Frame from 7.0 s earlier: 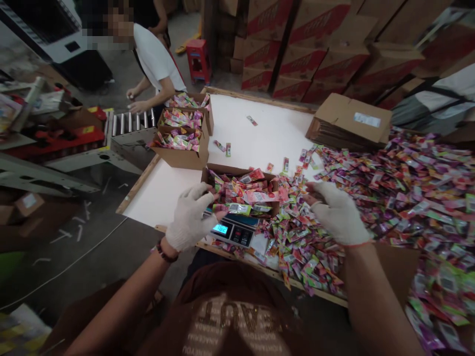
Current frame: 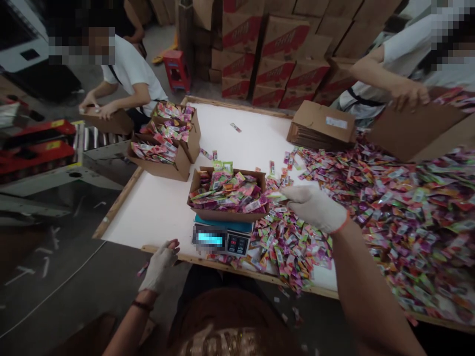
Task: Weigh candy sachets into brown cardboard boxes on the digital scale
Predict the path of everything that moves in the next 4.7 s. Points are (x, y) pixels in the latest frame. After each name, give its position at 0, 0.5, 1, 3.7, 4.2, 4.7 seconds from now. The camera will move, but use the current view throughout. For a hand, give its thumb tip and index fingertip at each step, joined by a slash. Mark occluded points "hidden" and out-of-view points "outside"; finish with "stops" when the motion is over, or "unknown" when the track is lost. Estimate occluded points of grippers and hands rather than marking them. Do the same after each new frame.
brown cardboard box of candy sachets: hidden (315, 184) (315, 184) hidden (245, 186) (233, 199)
green candy sachet: (278, 197) (311, 187) hidden hidden hidden hidden
left hand: (176, 242)/(176, 241) (163, 212)/(164, 212) (171, 195)/(173, 196) unknown
right hand: (290, 203)/(283, 205) (315, 207)/(309, 201) (285, 201)/(282, 200) unknown

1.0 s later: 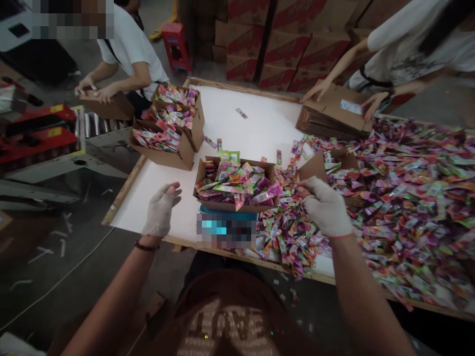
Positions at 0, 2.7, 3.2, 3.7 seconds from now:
brown cardboard box of candy sachets: (332, 174) hidden (252, 177) (237, 189)

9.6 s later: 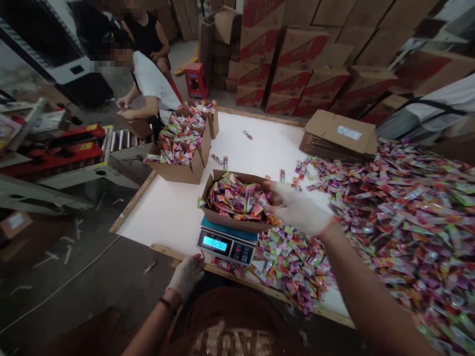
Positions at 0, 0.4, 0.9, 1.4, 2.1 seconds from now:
left hand: (192, 256)/(198, 254) (185, 261)/(193, 258) (195, 255)/(199, 253) (183, 267)/(190, 265) (198, 256)/(202, 255)
right hand: (267, 206)/(262, 185) (273, 201)/(267, 196) (312, 214)/(308, 197) (253, 205)/(246, 200) (299, 208)/(294, 198)

